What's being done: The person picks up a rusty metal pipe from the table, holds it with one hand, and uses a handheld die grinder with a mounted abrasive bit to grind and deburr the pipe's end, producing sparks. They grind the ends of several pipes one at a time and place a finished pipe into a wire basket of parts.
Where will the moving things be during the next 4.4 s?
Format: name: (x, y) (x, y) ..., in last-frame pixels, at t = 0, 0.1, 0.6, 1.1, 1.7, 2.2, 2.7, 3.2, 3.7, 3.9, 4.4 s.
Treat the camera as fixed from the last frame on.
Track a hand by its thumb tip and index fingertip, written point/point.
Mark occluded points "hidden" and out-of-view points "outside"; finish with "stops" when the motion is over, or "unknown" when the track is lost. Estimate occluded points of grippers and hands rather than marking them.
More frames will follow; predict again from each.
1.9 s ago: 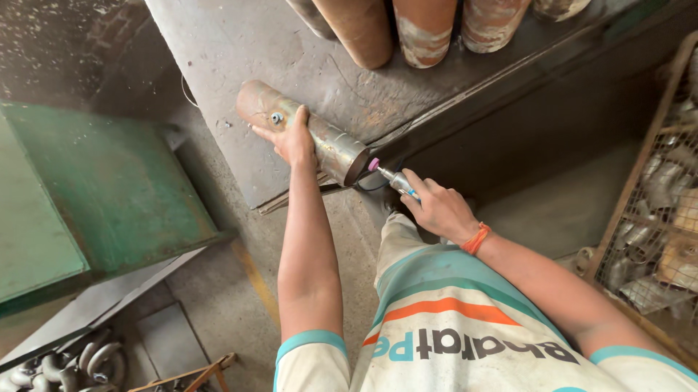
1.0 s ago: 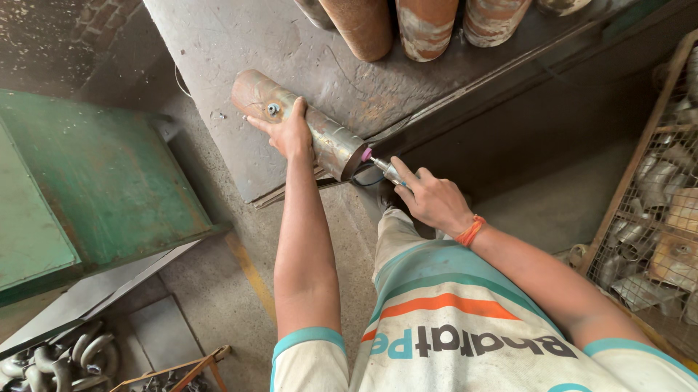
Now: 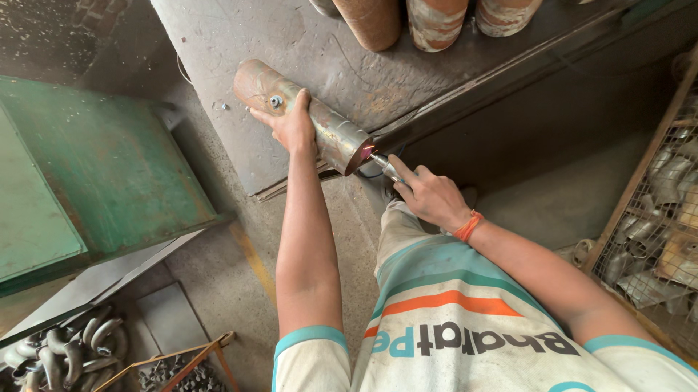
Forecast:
die grinder with pink abrasive bit: (389, 168) (390, 172) (386, 177) (384, 182) (382, 183) (382, 179) (386, 173) (395, 164) (393, 173) (388, 178) (380, 184)
right hand: (396, 187)/(392, 155) (395, 189)/(391, 157) (393, 194)/(388, 162) (390, 196)/(384, 165) (387, 199)/(381, 165) (388, 194)/(382, 159) (392, 190)/(389, 156) (399, 180)/(396, 145) (399, 187)/(396, 156) (395, 193)/(390, 163) (387, 199)/(380, 168)

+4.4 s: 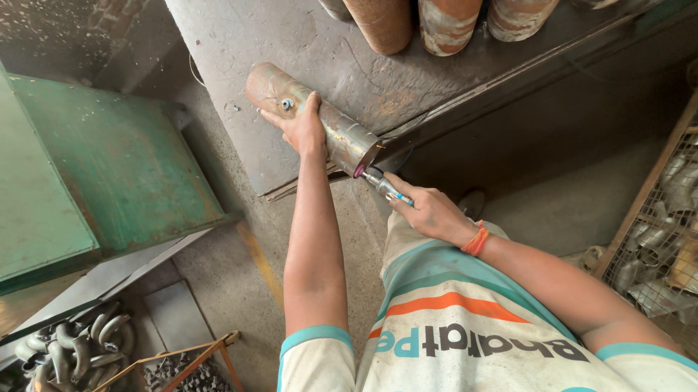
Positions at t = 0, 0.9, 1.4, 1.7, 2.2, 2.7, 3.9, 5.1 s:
die grinder with pink abrasive bit: (386, 188) (402, 185) (411, 173) (401, 175) (384, 191) (381, 199) (410, 161) (389, 196)
right hand: (393, 203)/(386, 172) (405, 202)/(405, 170) (416, 188)/(416, 155) (407, 191)/(403, 155) (392, 210)/(385, 174) (390, 214)/(381, 184) (414, 174)/(415, 146) (395, 213)/(389, 182)

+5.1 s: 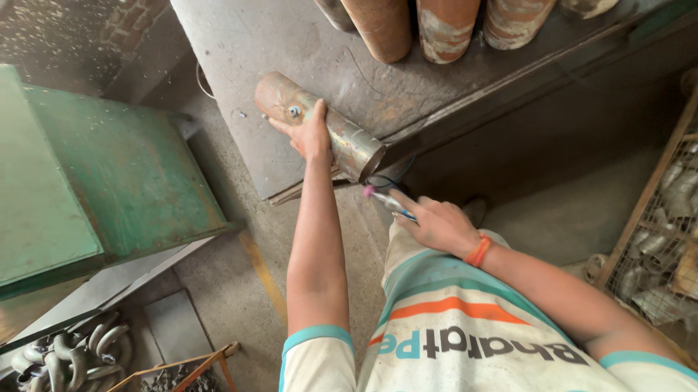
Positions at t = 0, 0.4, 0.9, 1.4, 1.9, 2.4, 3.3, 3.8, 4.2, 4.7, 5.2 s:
die grinder with pink abrasive bit: (393, 204) (444, 172) (442, 176) (411, 188) (408, 177) (405, 182) (394, 196) (392, 197) (394, 192) (402, 184) (399, 191)
rusty metal pipe with welded nut: (320, 126) (305, 110) (310, 115) (322, 130) stops
left hand: (324, 105)/(266, 122) (317, 137)/(294, 73) (295, 92)/(254, 72) (323, 106)/(263, 114) stops
right hand: (399, 221)/(393, 190) (440, 186)/(451, 156) (440, 193)/(448, 160) (417, 204)/(414, 174) (416, 195)/(409, 166) (413, 198)/(407, 169) (401, 211)/(396, 181) (398, 211)/(392, 180) (401, 208)/(395, 177) (407, 199)/(404, 168) (403, 203)/(400, 175)

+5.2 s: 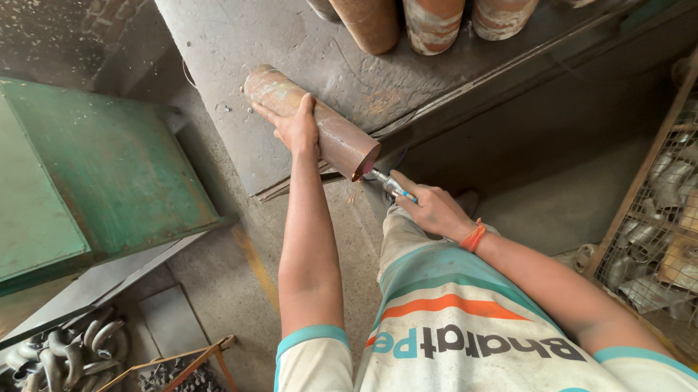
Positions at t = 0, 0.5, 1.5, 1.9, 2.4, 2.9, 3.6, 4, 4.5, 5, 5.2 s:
die grinder with pink abrasive bit: (393, 186) (416, 172) (394, 178) (381, 196) (378, 203) (393, 188) (407, 165) (397, 174) (376, 199) (398, 177) (398, 175)
right hand: (397, 198)/(394, 170) (420, 186)/(420, 155) (401, 195)/(398, 159) (390, 213)/(382, 180) (388, 218)/(377, 189) (399, 200)/(396, 172) (412, 180)/(412, 148) (403, 191)/(401, 155) (386, 217)/(377, 186) (405, 195)/(402, 164) (406, 192)/(401, 161)

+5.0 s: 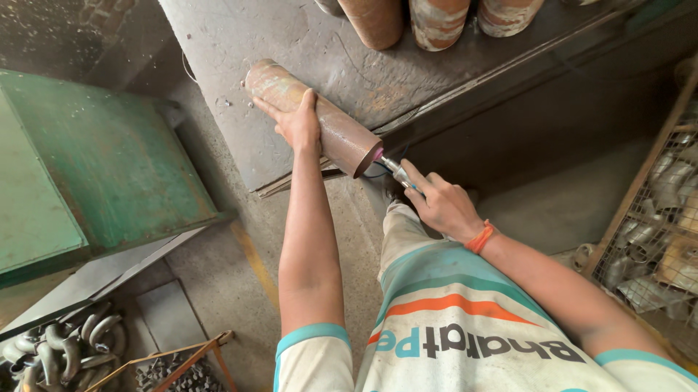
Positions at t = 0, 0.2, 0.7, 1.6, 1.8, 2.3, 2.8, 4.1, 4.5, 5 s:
die grinder with pink abrasive bit: (401, 174) (401, 172) (390, 187) (388, 189) (386, 191) (387, 186) (400, 170) (604, 234) outside outside
rusty metal pipe with welded nut: (313, 118) (313, 117) (313, 117) (313, 118) (314, 118) (312, 118) (311, 118) (350, 125) (602, 189) outside
left hand: (312, 93)/(248, 100) (312, 93)/(248, 100) (312, 94)/(249, 101) (312, 94)/(248, 101) (313, 93)/(250, 101) (311, 95)/(248, 101) (309, 95)/(247, 101) (366, 120)/(341, 83) (567, 170)/(570, 120) outside
right hand: (408, 192)/(405, 160) (409, 189)/(404, 157) (398, 202)/(394, 172) (396, 205)/(391, 174) (393, 208)/(388, 175) (395, 204)/(390, 170) (408, 187)/(404, 153) (579, 237)/(618, 225) (692, 329)/outside (696, 391)/outside

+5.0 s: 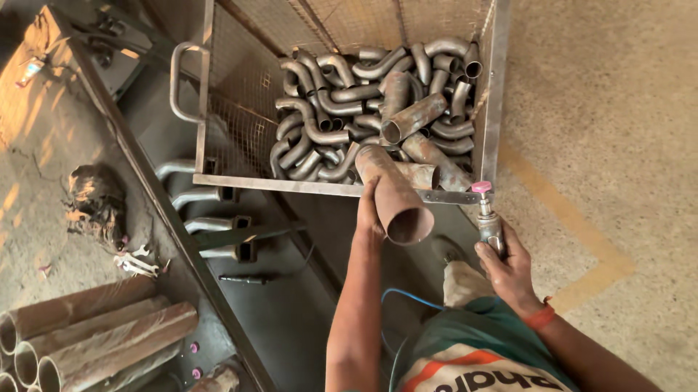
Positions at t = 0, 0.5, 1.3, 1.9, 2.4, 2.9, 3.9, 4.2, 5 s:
die grinder with pink abrasive bit: (490, 228) (454, 223) (343, 360) outside outside outside outside outside outside
rusty metal pipe with welded nut: (393, 194) (361, 139) hidden hidden hidden hidden hidden hidden hidden
left hand: (375, 177)/(392, 173) (357, 244)/(360, 237) outside outside outside outside unknown
right hand: (479, 248)/(487, 217) (447, 242)/(450, 212) (354, 380)/(334, 353) outside outside outside outside outside outside

